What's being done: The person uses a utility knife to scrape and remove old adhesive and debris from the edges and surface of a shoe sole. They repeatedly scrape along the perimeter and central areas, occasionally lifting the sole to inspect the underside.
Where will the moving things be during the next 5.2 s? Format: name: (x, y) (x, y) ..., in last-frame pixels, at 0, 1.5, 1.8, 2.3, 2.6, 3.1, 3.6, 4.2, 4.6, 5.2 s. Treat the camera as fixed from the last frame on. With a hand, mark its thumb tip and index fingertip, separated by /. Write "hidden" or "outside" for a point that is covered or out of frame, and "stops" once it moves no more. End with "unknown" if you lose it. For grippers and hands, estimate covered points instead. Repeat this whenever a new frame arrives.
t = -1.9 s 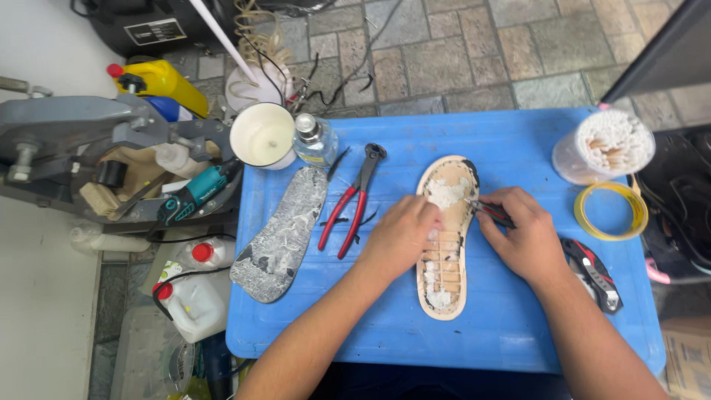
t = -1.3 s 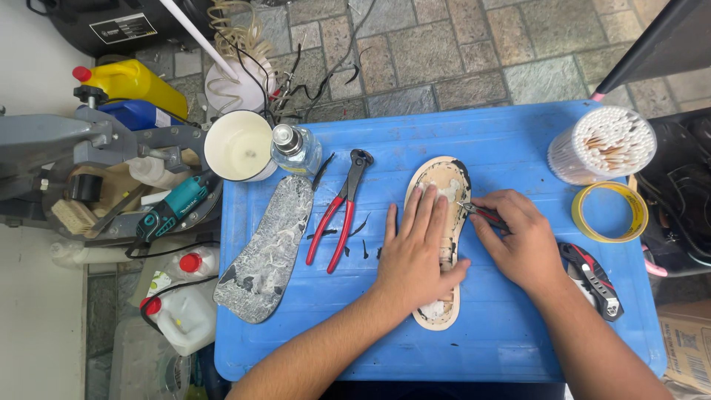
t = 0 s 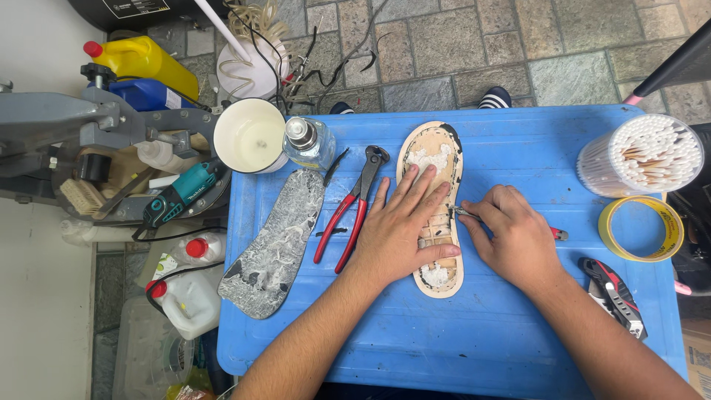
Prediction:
beige shoe sole: (435, 209) (435, 207) (435, 206) (433, 206) (433, 209) (423, 219) (425, 216) (433, 220) stops
slim red and black utility knife: (507, 223) (507, 229) (508, 226) (514, 218) (516, 219) (509, 217) (515, 212) (514, 220) (509, 225) (506, 224)
left hand: (460, 259)/(446, 184) (461, 258)/(444, 182) (458, 256)/(449, 199) (453, 211)/(445, 203) (442, 208)/(442, 201) (435, 224)/(434, 217) (450, 222)/(445, 181) (457, 217)/(446, 173) stops
right hand: (463, 220)/(468, 208) (464, 223)/(469, 213) (470, 218)/(475, 206) (477, 211)/(484, 196) (479, 213)/(484, 198) (480, 210)/(485, 195) (476, 205)/(480, 191) (475, 205)/(477, 193) stops

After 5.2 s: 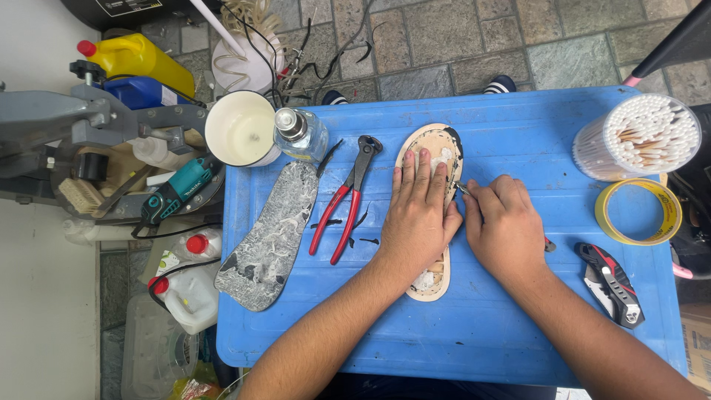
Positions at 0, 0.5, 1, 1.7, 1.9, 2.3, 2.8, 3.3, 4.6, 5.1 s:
beige shoe sole: (429, 211) (429, 210) (429, 210) (428, 212) (428, 212) (427, 212) (427, 215) (432, 209) (444, 191) (445, 190)
slim red and black utility knife: (502, 214) (502, 215) (502, 216) (502, 217) (501, 222) (500, 204) (498, 201) (494, 203) (484, 233) (484, 232)
left hand: (452, 205)/(438, 164) (452, 205)/(439, 165) (452, 205)/(440, 164) (451, 207)/(438, 165) (454, 208)/(440, 163) (450, 199)/(451, 175) (442, 197)/(433, 194) (424, 262)/(399, 245) (417, 233)/(404, 230) (417, 243)/(402, 240)
right hand: (469, 199)/(470, 187) (470, 200)/(472, 188) (469, 200)/(472, 187) (468, 202)/(472, 189) (467, 206)/(471, 192) (481, 195)/(488, 184) (483, 196)/(490, 185) (476, 204)/(485, 187) (438, 235)/(448, 215) (446, 239)/(443, 218)

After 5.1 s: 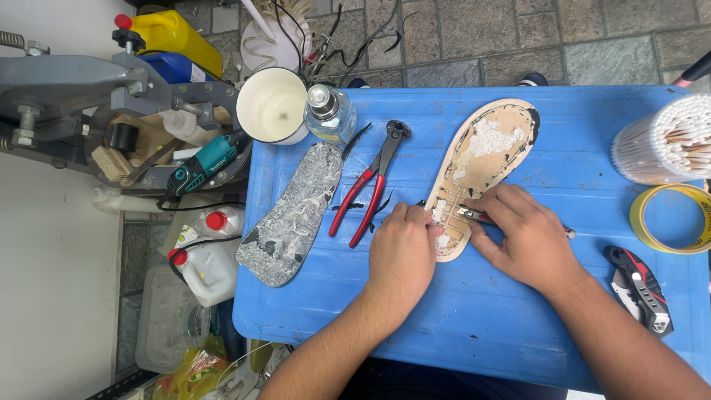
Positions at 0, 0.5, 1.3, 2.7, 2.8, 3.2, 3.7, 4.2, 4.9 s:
slim red and black utility knife: (511, 222) (507, 226) (514, 220) (519, 215) (532, 215) (531, 205) (513, 206) (525, 212) hidden
left hand: (440, 230)/(424, 226) (438, 242)/(433, 238) (443, 208)/(448, 195) (433, 199)/(433, 194) (423, 209)/(428, 200) (453, 243)/(442, 183) (453, 245)/(442, 185) (441, 253)/(438, 196) (446, 230)/(441, 196)
right hand: (470, 227)/(469, 205) (468, 228)/(466, 209) (478, 226)/(468, 201) (478, 222)/(473, 203) (481, 226)/(470, 206) (473, 229)/(457, 203) (474, 214)/(452, 183) (467, 239)/(448, 214) (491, 195)/(478, 170)

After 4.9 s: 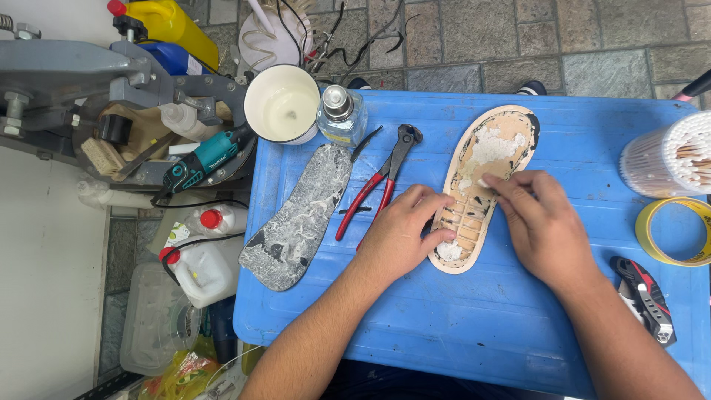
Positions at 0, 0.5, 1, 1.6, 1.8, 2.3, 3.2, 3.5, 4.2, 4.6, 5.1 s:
beige shoe sole: (477, 188) (478, 187) (485, 190) (499, 189) (502, 185) (517, 179) (505, 192) (500, 186) (502, 169) (470, 200) (474, 220)
slim red and black utility knife: hidden hidden hidden (535, 223) (561, 219) (579, 219) (590, 203) (596, 206) (585, 203) (569, 185) (577, 176)
left hand: (454, 238)/(451, 203) (442, 228)/(445, 219) (449, 226)/(461, 194) (432, 218)/(436, 177) (421, 210)/(431, 176) (455, 246)/(453, 192) (437, 207)/(445, 185) (436, 207)/(446, 192) (429, 206)/(434, 188) (424, 239)/(438, 185) (468, 222)/(452, 195)
right hand: (500, 204)/(489, 179) (542, 189)/(536, 163) (497, 215)/(513, 171) (510, 210)/(507, 193) (516, 210)/(526, 181) (542, 183)/(553, 177) (563, 175)/(573, 161) (568, 178)/(581, 163) (554, 177)/(583, 142) (551, 184)/(579, 157) (569, 177)/(574, 159)

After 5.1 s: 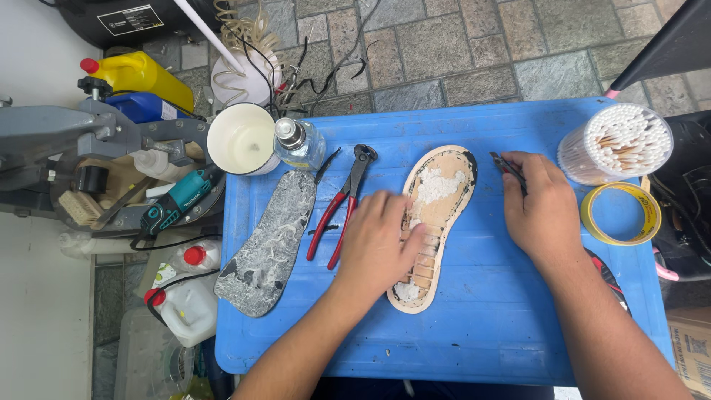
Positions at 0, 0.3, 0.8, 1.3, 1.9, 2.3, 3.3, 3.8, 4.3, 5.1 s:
beige shoe sole: (429, 226) (426, 230) (402, 260) stops
slim red and black utility knife: (515, 174) (512, 183) (503, 193) (502, 194) (502, 199) (503, 203) (502, 189) (501, 197) (508, 207) (504, 186)
left hand: (423, 228)/(407, 205) (467, 178)/(449, 137) (438, 203)/(442, 179) (438, 195)/(441, 181) (436, 189)/(439, 182) (435, 190)/(439, 182) (432, 188)/(434, 181) stops
right hand: (508, 176)/(510, 159) (495, 182)/(503, 163) (466, 201)/(459, 182) (464, 197)/(461, 181) (463, 197)/(462, 185) (464, 201)/(463, 189) (462, 196)/(458, 181) (465, 197)/(461, 185) (470, 206)/(466, 193) (463, 194)/(457, 179)

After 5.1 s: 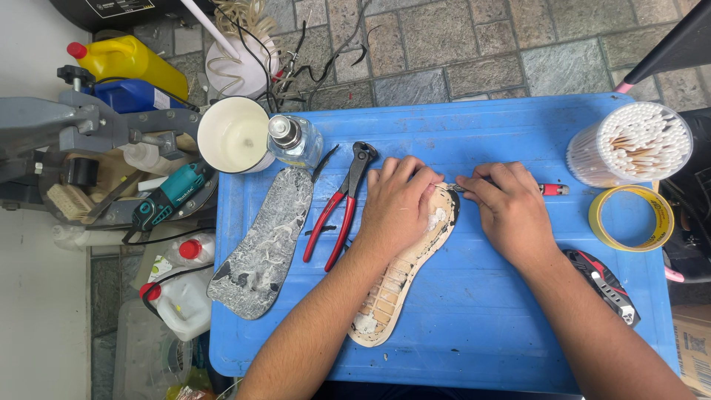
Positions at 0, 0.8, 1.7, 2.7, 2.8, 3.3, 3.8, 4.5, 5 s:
beige shoe sole: (401, 263) (402, 263) (401, 263) (401, 263) (402, 263) (399, 265) (402, 265) (404, 269) (400, 293)
slim red and black utility knife: (509, 189) (513, 206) (509, 185) (527, 202) (527, 202) (519, 205) (517, 206) (518, 207) (514, 216)
left hand: (433, 187)/(437, 183) (437, 186)/(437, 182) (437, 186)/(437, 183) (455, 205)/(457, 191) (454, 202)/(457, 194) (446, 204)/(452, 193) (456, 197)/(450, 193) (454, 200)/(451, 191) (458, 201)/(431, 188)
right hand: (467, 196)/(460, 181) (473, 209)/(468, 196) (467, 194)/(460, 181) (491, 196)/(487, 182) (491, 195)/(488, 181) (479, 207)/(476, 191) (473, 210)/(469, 193) (476, 206)/(473, 189) (477, 211)/(475, 193)

